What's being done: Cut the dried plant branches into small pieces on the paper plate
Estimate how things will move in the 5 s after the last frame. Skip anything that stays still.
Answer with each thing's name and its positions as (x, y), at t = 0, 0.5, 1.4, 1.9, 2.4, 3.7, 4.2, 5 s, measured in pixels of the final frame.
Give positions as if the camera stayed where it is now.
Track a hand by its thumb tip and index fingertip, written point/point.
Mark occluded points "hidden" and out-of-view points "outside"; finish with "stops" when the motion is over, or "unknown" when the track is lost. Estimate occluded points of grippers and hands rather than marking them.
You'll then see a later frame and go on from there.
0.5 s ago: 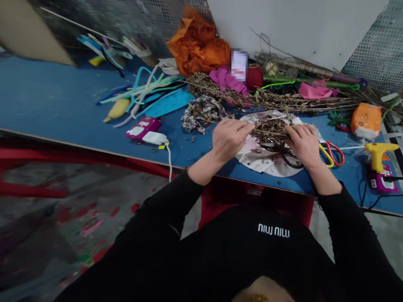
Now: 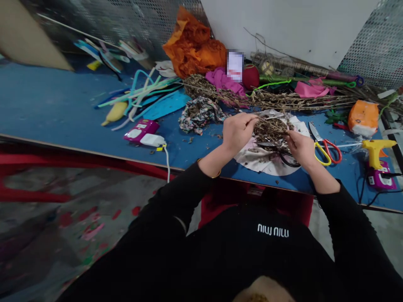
dark metal scissors: (280, 151) (280, 151) (281, 149) (284, 144) (289, 138) (283, 143) stops
left hand: (256, 119)/(259, 122) (270, 108)/(268, 117) (263, 125)/(256, 134) (252, 124)/(255, 121) (254, 124)/(257, 128) (262, 137)/(265, 137) (264, 137)/(265, 140) (264, 135)/(265, 135)
right hand: (286, 137)/(284, 140) (287, 131)/(286, 139) (287, 155)/(282, 136) (292, 150)/(284, 138) (281, 145)/(285, 134) (286, 149)/(284, 142) stops

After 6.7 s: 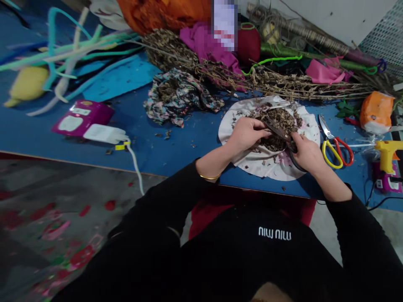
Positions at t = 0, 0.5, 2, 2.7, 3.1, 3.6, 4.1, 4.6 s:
left hand: (269, 132)/(266, 138) (269, 127)/(265, 116) (268, 133)/(261, 142) (265, 121)/(261, 131) (270, 125)/(265, 136) (270, 130)/(268, 138) (270, 131)/(263, 142) (273, 133)/(264, 144)
right hand: (290, 148)/(288, 139) (291, 147)/(289, 133) (290, 148)/(289, 134) (293, 145)/(291, 131) (291, 147)/(289, 132) (290, 149)/(288, 138) stops

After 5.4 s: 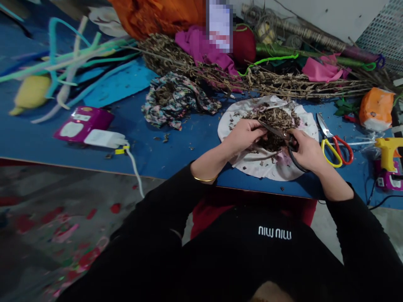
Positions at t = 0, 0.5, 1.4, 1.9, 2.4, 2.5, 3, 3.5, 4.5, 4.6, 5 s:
left hand: (266, 130)/(266, 136) (266, 130)/(269, 137) (267, 133)/(265, 142) (269, 133)/(263, 142) (269, 136)/(260, 143) (268, 134)/(260, 141) (265, 128)/(263, 134) (266, 131)/(264, 137) (267, 134)/(260, 142) (266, 135)/(261, 141) (270, 136)/(267, 143)

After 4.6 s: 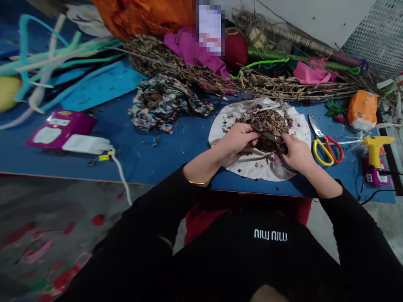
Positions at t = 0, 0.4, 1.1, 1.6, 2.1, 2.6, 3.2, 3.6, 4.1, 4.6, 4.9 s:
left hand: (260, 136)/(255, 143) (264, 137)/(261, 144) (255, 128)/(258, 125) (262, 133)/(260, 140) (261, 133)/(261, 141) (265, 133)/(263, 143) (263, 135)/(257, 141) (263, 134)/(260, 141) (263, 134)/(263, 142) (255, 126)/(253, 127) (260, 133)/(260, 128)

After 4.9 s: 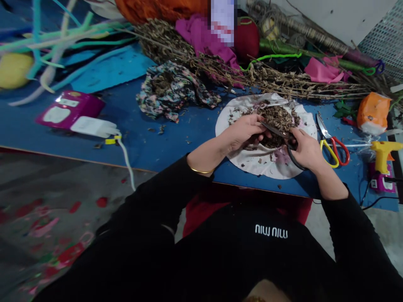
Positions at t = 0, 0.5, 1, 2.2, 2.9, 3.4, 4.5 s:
left hand: (266, 129)/(266, 124) (268, 129)/(268, 135) (269, 130)/(267, 139) (268, 127)/(270, 136) (264, 124)/(262, 130) (268, 131)/(267, 137) (267, 129)/(267, 136)

